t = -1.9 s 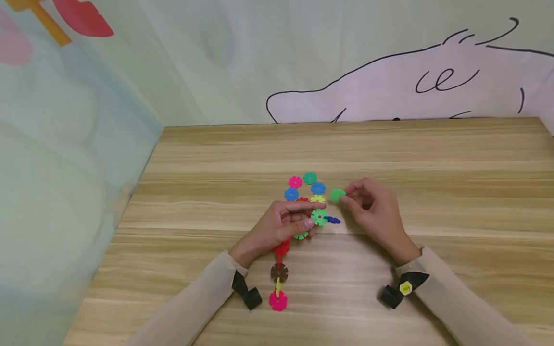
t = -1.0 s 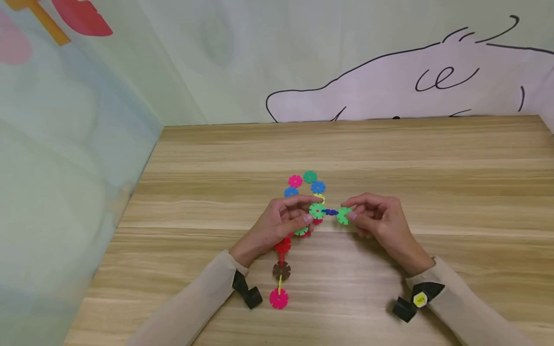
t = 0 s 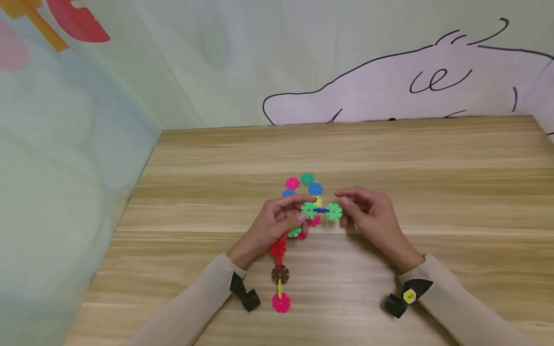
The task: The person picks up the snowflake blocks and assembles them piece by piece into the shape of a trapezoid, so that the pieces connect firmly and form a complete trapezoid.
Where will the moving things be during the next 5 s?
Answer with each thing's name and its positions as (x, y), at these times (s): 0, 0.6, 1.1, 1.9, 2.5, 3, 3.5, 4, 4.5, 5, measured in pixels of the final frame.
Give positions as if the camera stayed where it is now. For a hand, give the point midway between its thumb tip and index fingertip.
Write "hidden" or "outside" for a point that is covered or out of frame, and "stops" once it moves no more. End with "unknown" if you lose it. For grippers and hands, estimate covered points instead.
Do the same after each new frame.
multicolored snowflake block chain: (294, 232) (295, 233) (295, 233) (275, 197) (280, 200) (281, 203) (284, 207) (287, 214) (291, 238) (282, 220)
light green snowflake block: (334, 211) (336, 215) (335, 215) (310, 171) (314, 179) (316, 182) (318, 185) (320, 187) (311, 198) (290, 184)
teal green snowflake block: (307, 179) (307, 179) (309, 178) (333, 181) (328, 179) (328, 180) (329, 185) (330, 182) (318, 189) (294, 176)
left hand: (300, 208) (301, 209) (301, 210) (277, 173) (282, 179) (284, 182) (288, 185) (288, 187) (298, 191) (278, 177)
right hand: (327, 198) (299, 175) (300, 178) (324, 180) (321, 179) (320, 180) (320, 186) (320, 181) (312, 183) (307, 188)

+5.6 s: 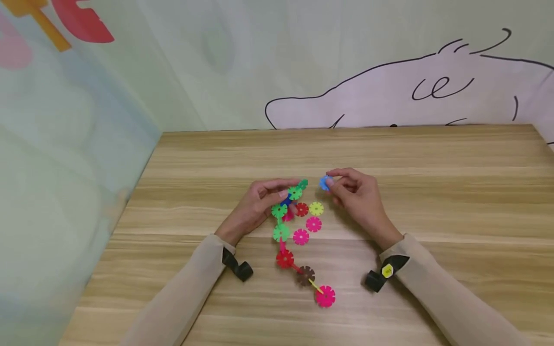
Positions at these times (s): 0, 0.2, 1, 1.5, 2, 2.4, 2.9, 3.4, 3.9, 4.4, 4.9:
multicolored snowflake block chain: (281, 233) (280, 233) (280, 235) (281, 238) (281, 239) (281, 240) (278, 243) (273, 251) (277, 248) (276, 221) (289, 216)
light green snowflake block: (295, 193) (296, 194) (299, 197) (299, 199) (300, 201) (299, 201) (295, 202) (287, 209) (283, 203) (267, 182) (268, 181)
teal green snowflake block: (303, 185) (303, 185) (306, 189) (306, 191) (307, 194) (307, 195) (302, 194) (294, 195) (287, 195) (268, 174) (267, 173)
blue snowflake block: (326, 183) (321, 183) (314, 183) (314, 184) (316, 187) (316, 189) (309, 188) (299, 193) (293, 186) (269, 165) (265, 164)
yellow snowflake block: (316, 209) (316, 209) (316, 209) (316, 209) (316, 209) (316, 209) (316, 209) (316, 209) (318, 206) (320, 204) (341, 184)
left hand: (283, 188) (284, 188) (288, 192) (288, 193) (288, 192) (288, 193) (290, 190) (287, 188) (281, 181) (257, 164) (254, 163)
right hand: (315, 178) (311, 178) (305, 179) (305, 182) (306, 183) (305, 186) (300, 186) (304, 193) (305, 207) (307, 206) (325, 187)

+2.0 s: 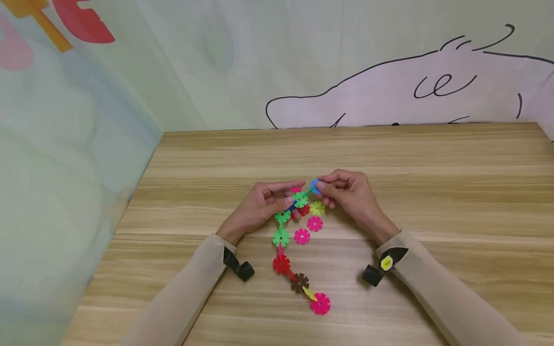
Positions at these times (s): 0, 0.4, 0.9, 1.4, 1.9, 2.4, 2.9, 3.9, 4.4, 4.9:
multicolored snowflake block chain: (281, 238) (282, 239) (279, 243) (274, 251) (278, 248) (276, 220) (290, 216) (326, 224) (327, 228) (328, 231)
light green snowflake block: (300, 200) (300, 201) (296, 201) (287, 209) (284, 202) (268, 181) (269, 181) (293, 200) (296, 202) (297, 203)
teal green snowflake block: (308, 193) (308, 194) (303, 194) (295, 194) (288, 195) (268, 173) (267, 172) (287, 190) hidden hidden
blue snowflake block: (317, 186) (317, 188) (310, 187) (300, 192) (294, 185) (270, 165) (265, 163) (283, 180) (285, 182) (287, 184)
yellow snowflake block: (317, 208) (317, 208) (317, 208) (317, 208) (319, 206) (321, 204) (342, 183) (318, 182) (304, 183) (300, 186)
left hand: (289, 192) (289, 193) (290, 189) (288, 188) (282, 181) (258, 163) (255, 163) (274, 182) (278, 182) (279, 184)
right hand: (307, 183) (306, 185) (300, 186) (305, 192) (306, 207) (307, 205) (326, 187) (310, 187) (295, 187) (291, 190)

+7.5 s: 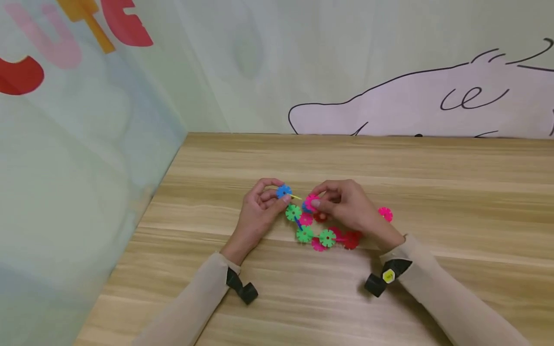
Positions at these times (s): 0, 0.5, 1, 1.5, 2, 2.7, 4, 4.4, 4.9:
light green snowflake block: (293, 213) (297, 213) (301, 214) (297, 212) (297, 212) (297, 212) (297, 211) (293, 211) (289, 231)
blue snowflake block: (284, 192) (289, 193) (292, 193) (287, 191) (288, 192) (287, 192) (284, 193) (281, 193) (272, 223)
pink snowflake block: (313, 203) (310, 202) (313, 202) (308, 199) (309, 200) (309, 199) (306, 199) (302, 199) (295, 214)
red snowflake block: (320, 216) (320, 216) (320, 216) (321, 214) (324, 209) (328, 202) (319, 202) (316, 201) (306, 205)
left hand: (277, 191) (282, 192) (285, 191) (281, 188) (282, 189) (282, 189) (281, 190) (280, 190) (283, 203)
right hand: (300, 202) (297, 202) (303, 197) (310, 214) (311, 211) (315, 206) (305, 207) (301, 206) (294, 207)

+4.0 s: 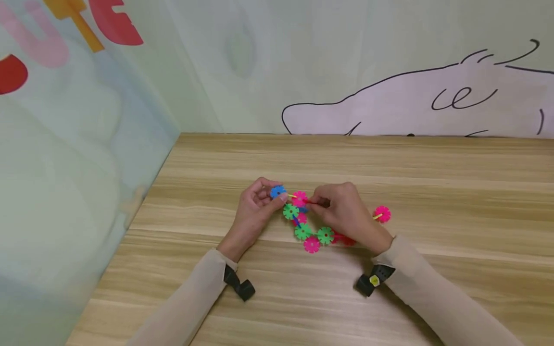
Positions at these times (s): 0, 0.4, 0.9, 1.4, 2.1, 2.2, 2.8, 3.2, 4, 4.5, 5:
multicolored snowflake block chain: (325, 235) (323, 235) (325, 241) (317, 239) (319, 241) (319, 241) (318, 243) (318, 243) (317, 243) (310, 240) (312, 247)
light green snowflake block: (291, 211) (287, 211) (283, 231) (275, 230) (276, 232) (276, 232) (277, 231) (277, 231) (274, 233) (267, 238) (267, 243)
teal green snowflake block: hidden hidden hidden (265, 225) (266, 227) (266, 226) hidden hidden hidden (255, 235) (256, 239)
blue snowflake block: (278, 193) (274, 193) (266, 223) (258, 223) (260, 218) (260, 217) (261, 212) (261, 212) (260, 214) (246, 232) (246, 235)
yellow snowflake block: (290, 196) (287, 196) hidden hidden hidden hidden hidden hidden hidden (255, 225) (256, 229)
pink snowflake block: (299, 199) (296, 199) (288, 214) (279, 214) (280, 217) (280, 217) (283, 215) (283, 213) (280, 214) (267, 221) (268, 225)
red snowflake block: (313, 202) (309, 201) (300, 205) (289, 208) (291, 209) (291, 209) (292, 210) (292, 209) (290, 210) (277, 212) (277, 217)
blue snowflake block: (304, 209) (304, 209) (303, 207) (302, 205) (312, 203) (310, 204) (303, 205) (301, 205) (298, 206) (285, 208) (286, 210)
left hand: (275, 191) (274, 190) (276, 203) (272, 202) (280, 204) (280, 203) (279, 208) (279, 208) (281, 203) (271, 203) (272, 207)
right hand: (298, 208) (294, 207) (288, 207) (290, 205) (300, 202) (298, 201) (292, 202) (292, 203) (289, 204) (293, 205) (287, 220)

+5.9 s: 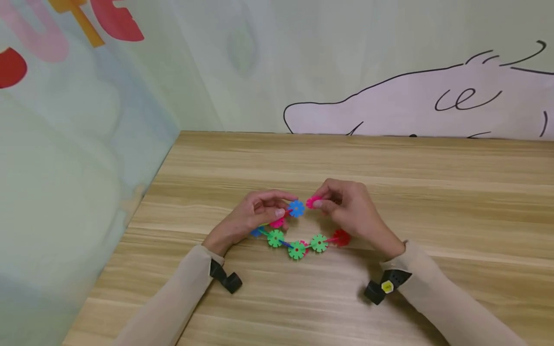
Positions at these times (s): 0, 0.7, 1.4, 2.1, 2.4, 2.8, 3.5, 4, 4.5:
multicolored snowflake block chain: (319, 243) (322, 247) (325, 248) (324, 248) (324, 253) stops
light green snowflake block: (275, 237) (279, 244) (282, 247) (280, 247) (280, 250) stops
teal green snowflake block: (264, 234) (268, 240) (271, 244) (269, 244) (269, 247) stops
blue snowflake block: (256, 232) (259, 238) (261, 243) (260, 242) (260, 244) stops
pink snowflake block: (277, 222) (281, 227) (281, 230) (279, 231) (279, 232) stops
red snowflake block: (287, 214) (290, 219) (290, 222) (288, 223) (288, 225) stops
blue snowflake block: (296, 209) (298, 212) (298, 216) (297, 216) (297, 218) stops
pink snowflake block: (313, 202) (309, 205) (307, 208) (310, 211) (309, 213) stops
pink snowflake block: hidden (318, 242) (318, 242) (318, 242) (318, 242) (319, 241) (323, 223) (323, 209) (320, 211)
right hand: (303, 203) (298, 207) (297, 211) (304, 217) (306, 232) (307, 238) (311, 220) (311, 205) (309, 207)

